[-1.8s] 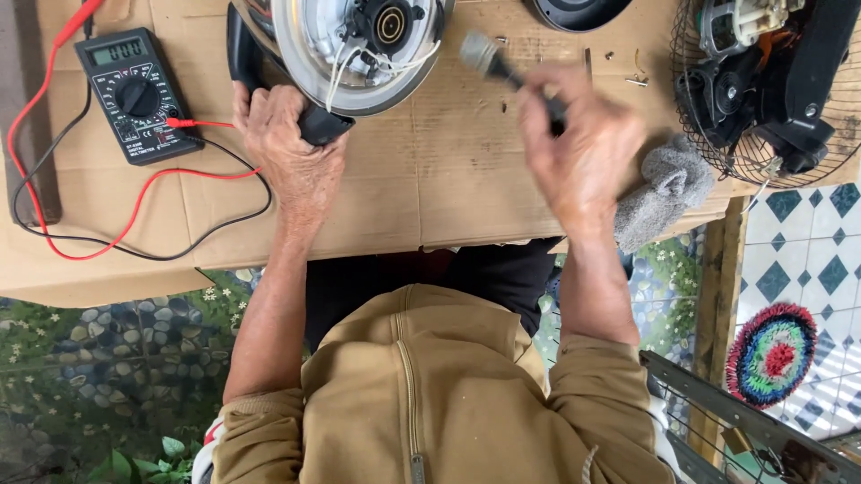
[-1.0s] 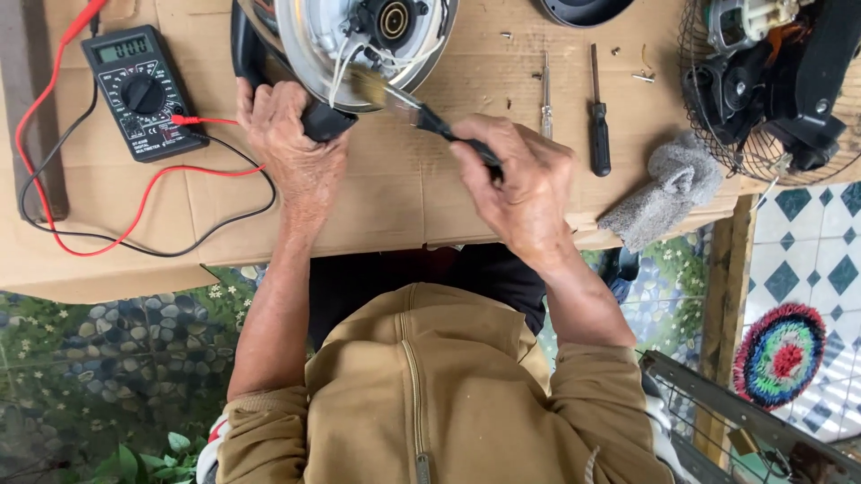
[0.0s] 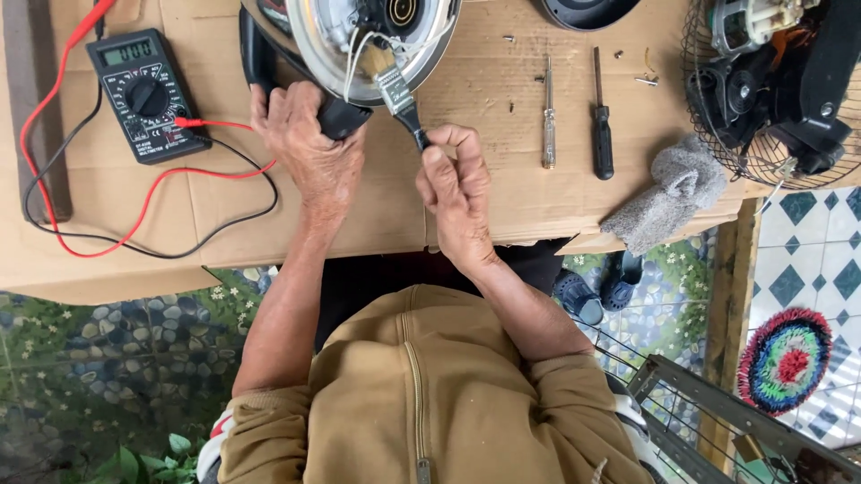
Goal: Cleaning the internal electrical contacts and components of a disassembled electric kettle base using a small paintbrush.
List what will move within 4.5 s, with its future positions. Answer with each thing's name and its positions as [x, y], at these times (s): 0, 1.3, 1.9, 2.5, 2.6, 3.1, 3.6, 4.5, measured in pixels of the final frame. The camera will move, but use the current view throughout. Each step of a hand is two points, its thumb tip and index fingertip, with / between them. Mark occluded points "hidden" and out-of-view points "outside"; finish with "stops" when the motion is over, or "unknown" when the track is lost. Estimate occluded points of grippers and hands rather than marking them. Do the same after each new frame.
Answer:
small paintbrush with gray and black handle: [409, 118] [418, 136] [440, 118] [465, 90] [485, 56] [484, 11] [501, 12] hidden
right hand: [429, 155]/[429, 140] [441, 162]/[427, 151] [458, 147]/[441, 138] [487, 115]/[469, 111] [507, 83]/[493, 86] [517, 26]/outside [538, 29]/[524, 2] outside/[546, 12]

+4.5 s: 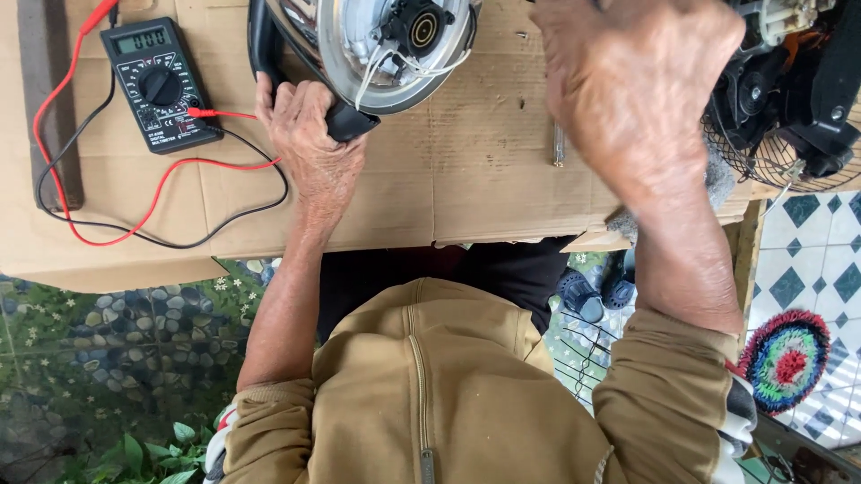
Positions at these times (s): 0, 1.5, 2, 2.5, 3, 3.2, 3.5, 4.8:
small paintbrush with gray and black handle: hidden [472, 60] [449, 63] [460, 65] [481, 71] [472, 42] [509, 29] [429, 120]
left hand: [366, 106]/[339, 110] [370, 105]/[343, 122] stops
right hand: outside/[562, 12] [554, 51]/[520, 26] [515, 18]/[487, 12] [543, 46]/[501, 44] [549, 58]/[494, 37] [539, 31]/[488, 2] [558, 30]/[530, 8] [479, 117]/[480, 101]

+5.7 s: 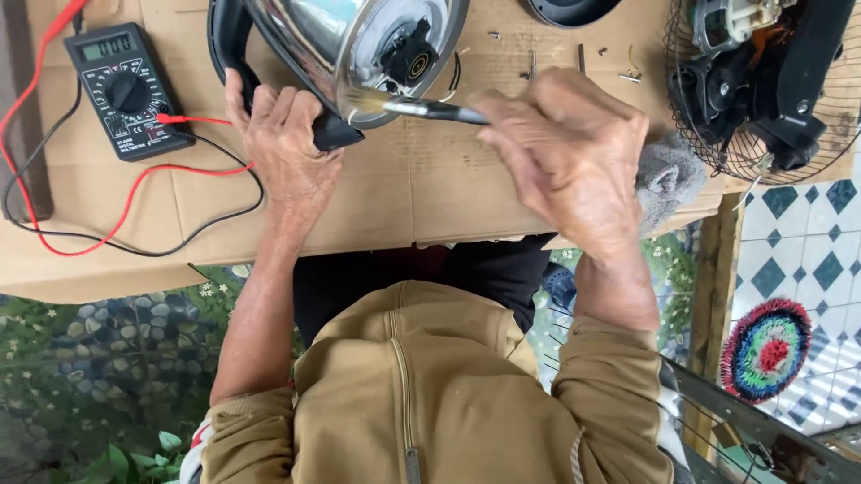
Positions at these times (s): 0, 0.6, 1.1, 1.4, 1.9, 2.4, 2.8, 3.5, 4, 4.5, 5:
stainless steel electric kettle: [343, 51] [339, 54] [339, 58] [317, 55] [331, 55] [335, 47] [329, 47] [340, 46] stops
small paintbrush with gray and black handle: [441, 112] [426, 96] [465, 21] [482, 32] [503, 47] [518, 58] [374, 48] [440, 85] [474, 104] [471, 94] [490, 76]
left hand: [346, 105]/[317, 127] [332, 102]/[315, 121] [331, 103]/[313, 123] [326, 102]/[304, 119] [334, 106]/[303, 115] [331, 104]/[302, 104] [332, 106]/[302, 113] [340, 111]/[309, 116] [335, 110]/[307, 107] [340, 110]/[306, 107] [341, 105]/[307, 107]
right hand: [478, 115]/[474, 102] [453, 85]/[472, 81] outside [416, 55]/[394, 40] [497, 35]/[489, 34] [568, 46]/[560, 27] [423, 48]/[407, 28] outside/[550, 9] [519, 82]/[501, 67] [496, 98]/[491, 86] [505, 98]/[502, 87]

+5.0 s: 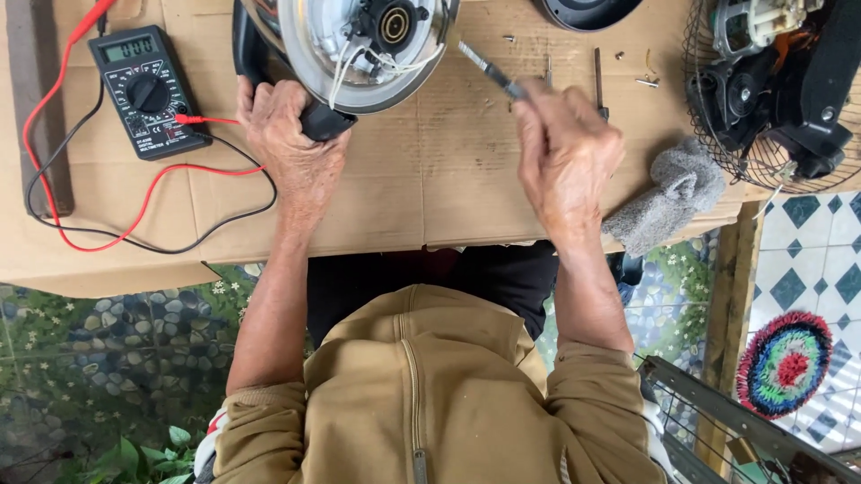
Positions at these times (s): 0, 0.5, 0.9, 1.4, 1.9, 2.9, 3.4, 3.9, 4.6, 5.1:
stainless steel electric kettle: [347, 43] [348, 45] [349, 47] [344, 46] [347, 45] [351, 48] [354, 55] stops
small paintbrush with gray and black handle: [499, 78] [414, 135] [403, 134] [388, 120] [407, 137] [510, 102] [497, 147] [517, 23] [507, 80] [492, 73]
left hand: [352, 106]/[319, 108] [350, 103]/[323, 103] [352, 102]/[321, 102] [354, 102]/[326, 99] [360, 103]/[326, 100] [360, 110]/[330, 113] [356, 102]/[325, 125] [353, 109]/[325, 129] [356, 110]/[327, 135] [355, 108]/[329, 139]
right hand: [514, 100]/[511, 89] [443, 151]/[444, 125] [420, 162]/[424, 133] [402, 157]/[409, 129] [422, 174]/[424, 141] [526, 137]/[524, 104] [522, 162]/[517, 124] [546, 53]/[536, 22] [535, 102]/[530, 84] [531, 99]/[530, 72]

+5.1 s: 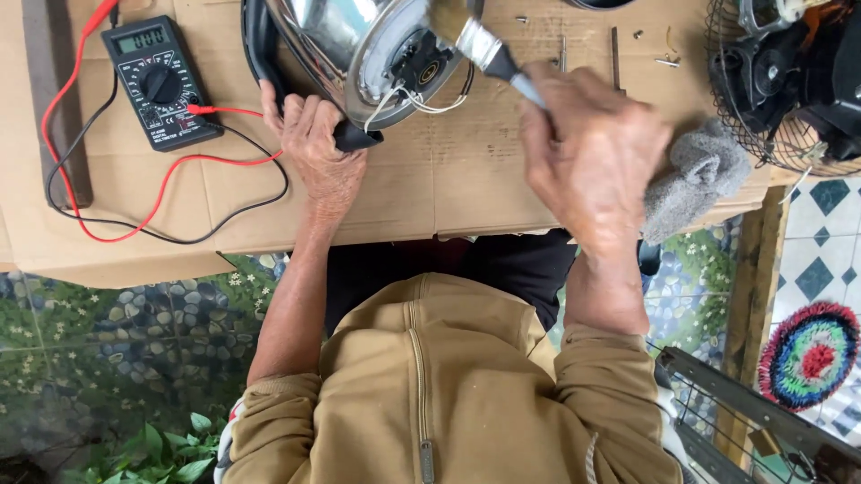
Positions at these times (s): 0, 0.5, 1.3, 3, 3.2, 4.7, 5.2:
stainless steel electric kettle: [363, 54] [364, 55] [372, 56] [360, 53] [363, 59] [356, 48] [343, 39]
small paintbrush with gray and black handle: [503, 65] [535, 64] [439, 132] hidden outside [489, 87] [461, 116]
left hand: [364, 102]/[338, 134] [366, 104]/[341, 133] [367, 114]/[349, 128] [378, 134]/[357, 113] [375, 138]/[357, 119] [383, 135]/[350, 125] [391, 116]/[347, 111]
right hand: [543, 91]/[542, 63] [563, 85]/[554, 51] [428, 256]/[452, 80] unknown

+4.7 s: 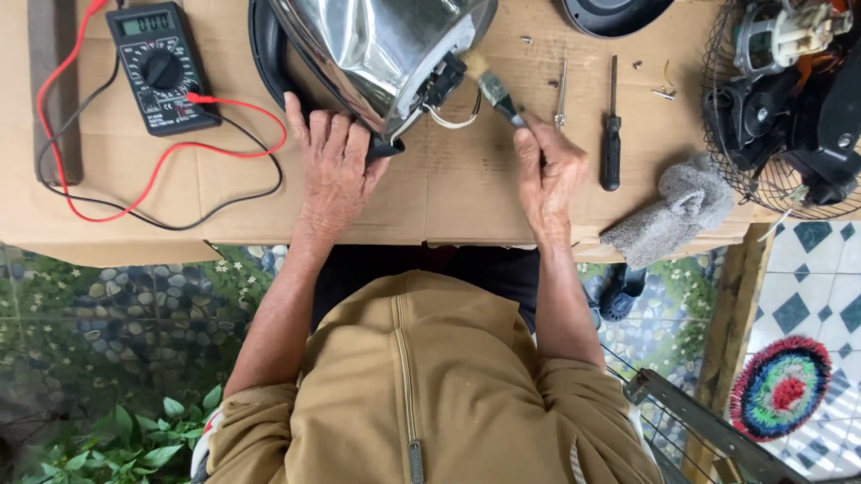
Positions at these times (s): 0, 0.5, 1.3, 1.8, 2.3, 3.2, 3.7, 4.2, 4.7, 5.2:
stainless steel electric kettle: [377, 56] [365, 46] [375, 31] [372, 23] [374, 22] outside [388, 3] [397, 11] [392, 8] outside
small paintbrush with gray and black handle: [506, 106] [475, 133] [536, 77] [515, 87] [514, 92] [603, 94] [572, 1] [530, 15] [531, 53] [532, 19]
left hand: [396, 144]/[363, 131] [406, 127]/[362, 117] [404, 129]/[365, 114] [410, 132]/[364, 121] [398, 106]/[355, 116] [365, 68]/[340, 76] [377, 117]/[349, 91] [380, 114]/[354, 86] [372, 107]/[345, 84] [357, 105]/[328, 78]
right hand: [526, 130]/[515, 117] [503, 157]/[490, 145] [546, 109]/[550, 81] [530, 117]/[525, 105] [534, 121]/[526, 100] [614, 200]/[636, 144] [658, 49]/[666, 16] [565, 59]/[565, 47] [578, 68]/[576, 49] [603, 37]/[598, 16]

